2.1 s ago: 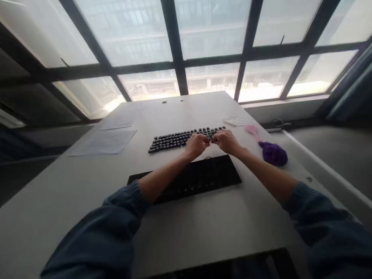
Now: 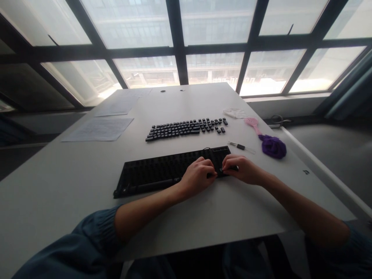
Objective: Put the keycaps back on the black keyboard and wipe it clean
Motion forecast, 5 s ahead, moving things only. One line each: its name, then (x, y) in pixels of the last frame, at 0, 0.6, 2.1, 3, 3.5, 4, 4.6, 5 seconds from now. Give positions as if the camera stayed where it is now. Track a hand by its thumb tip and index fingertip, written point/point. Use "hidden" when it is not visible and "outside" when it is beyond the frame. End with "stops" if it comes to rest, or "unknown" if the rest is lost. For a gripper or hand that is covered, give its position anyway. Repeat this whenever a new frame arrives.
small black keycap: (219, 131) (219, 131) (219, 131) (224, 139) (232, 166) stops
small black keycap: (223, 129) (223, 129) (229, 129) (226, 130) (233, 154) (232, 155) (232, 156) (237, 161)
left hand: (216, 175)/(216, 179) (216, 175)/(216, 178) (217, 133)/(218, 132) (225, 140)/(224, 140) (232, 167)/(232, 166) (231, 168)/(232, 168) (231, 169)/(232, 173) (231, 170)/(233, 174)
right hand: (224, 172)/(225, 174) (224, 173)/(227, 176) (231, 131)/(229, 129) (227, 133)/(226, 132) (232, 157)/(232, 155) (232, 158)/(232, 155) (232, 159)/(231, 156) (238, 165)/(236, 162)

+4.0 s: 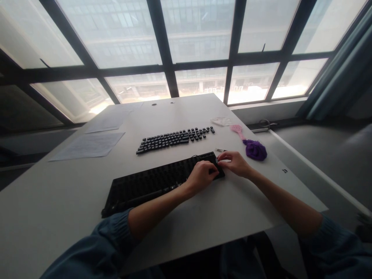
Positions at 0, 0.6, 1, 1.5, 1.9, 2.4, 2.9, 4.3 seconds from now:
small black keycap: (217, 161) (218, 162) (221, 167) (219, 169) (219, 170) (219, 171) (218, 171) hidden
left hand: (218, 173)/(219, 173) (218, 175)/(219, 178) (218, 175)/(220, 179) (220, 176)/(221, 175) (220, 177)/(219, 176) (220, 175)/(220, 175) (220, 175)/(219, 176) (134, 155)/(135, 153)
right hand: (218, 164)/(218, 161) (218, 165)/(217, 162) (223, 170)/(221, 167) (222, 171)/(222, 170) (222, 173)/(220, 170) (221, 173)/(220, 174) (221, 171)/(223, 173) (160, 150)/(158, 151)

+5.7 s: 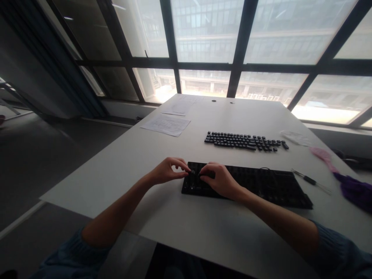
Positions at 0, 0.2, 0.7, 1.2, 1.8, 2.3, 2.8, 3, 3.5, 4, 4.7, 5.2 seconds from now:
small black keycap: (192, 172) (192, 177) (191, 179) (191, 180) (190, 184) stops
small black keycap: (200, 175) (200, 177) (200, 178) (199, 179) (195, 183) (194, 184) (200, 175) (200, 175) (197, 183) (197, 182) (196, 184) (196, 185)
left hand: (188, 174)/(191, 172) (189, 181)/(192, 178) (189, 182)/(192, 181) (189, 184)/(191, 187) (188, 190)/(192, 181) (185, 187)/(189, 182) (183, 186)/(190, 183) (186, 189)/(193, 185) (183, 185)/(190, 180) (183, 185)/(190, 181) (188, 191)/(196, 184) (188, 191)/(195, 184)
right hand: (201, 177)/(200, 176) (202, 179)/(200, 178) (203, 180)/(201, 179) (202, 181)/(198, 178) (199, 186)/(194, 184) (199, 188)/(194, 185) (204, 177)/(200, 173) (203, 178)/(199, 174) (199, 185)/(196, 186) (198, 184)/(196, 188) (198, 186)/(199, 190) (198, 186)/(199, 191)

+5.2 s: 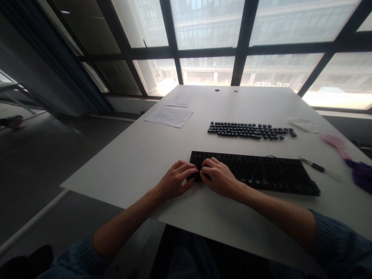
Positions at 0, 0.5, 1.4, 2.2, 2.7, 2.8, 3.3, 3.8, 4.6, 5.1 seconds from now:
small black keycap: hidden hidden (219, 132) (213, 140) (207, 166) (207, 167) (207, 169) stops
small black keycap: hidden hidden (223, 132) (221, 144) (211, 167) stops
left hand: (192, 178)/(199, 172) (186, 165)/(190, 161) (220, 133)/(220, 133) (214, 140)/(214, 139) (207, 168)/(208, 167) (207, 169)/(209, 168) (206, 171)/(209, 171) (207, 172)/(209, 174) (208, 174)/(205, 177) (207, 174)/(206, 178)
right hand: (201, 174)/(203, 178) (213, 157)/(213, 162) (222, 134)/(222, 135) (221, 145)/(221, 146) (212, 167)/(211, 168) stops

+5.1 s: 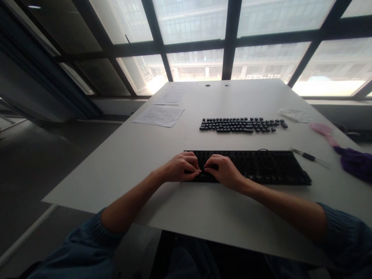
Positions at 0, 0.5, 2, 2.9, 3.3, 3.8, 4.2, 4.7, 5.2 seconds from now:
left hand: (200, 175)/(199, 179) (198, 167)/(199, 167) (198, 164)/(199, 165) (198, 164)/(199, 166) (198, 164)/(199, 166) (200, 173)/(204, 173) (201, 173)/(203, 174) (202, 172)/(203, 174) (208, 138)/(207, 137)
right hand: (206, 169)/(205, 170) (204, 170)/(204, 171) (204, 172)/(206, 180) (206, 170)/(205, 173) (206, 171)/(206, 177) (204, 173)/(206, 180) (204, 174)/(208, 179) (204, 173)/(208, 178) (227, 136)/(225, 137)

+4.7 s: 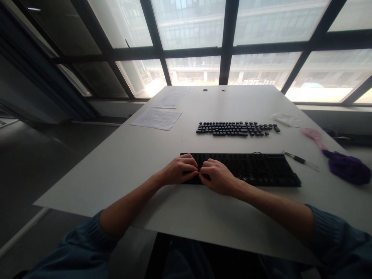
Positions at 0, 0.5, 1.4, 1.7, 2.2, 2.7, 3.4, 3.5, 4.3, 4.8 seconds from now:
small black keycap: hidden hidden (213, 135) (211, 144) (205, 169) (206, 172) (206, 174) stops
small black keycap: hidden hidden (217, 135) (216, 142) (210, 167) (210, 168) (208, 173) stops
left hand: (198, 174)/(199, 175) (204, 141)/(204, 140) (213, 137)/(214, 139) (212, 144)/(211, 143) (205, 170)/(205, 170) (206, 173)/(206, 175) (207, 176)/(205, 178) stops
right hand: (200, 175)/(203, 180) (222, 139)/(220, 140) (217, 136)/(217, 139) (217, 143)/(217, 143) (210, 169)/(209, 168) (211, 169)/(210, 169) (210, 175)/(210, 175) (210, 175)/(210, 176) (211, 176)/(213, 180) (211, 176)/(215, 181)

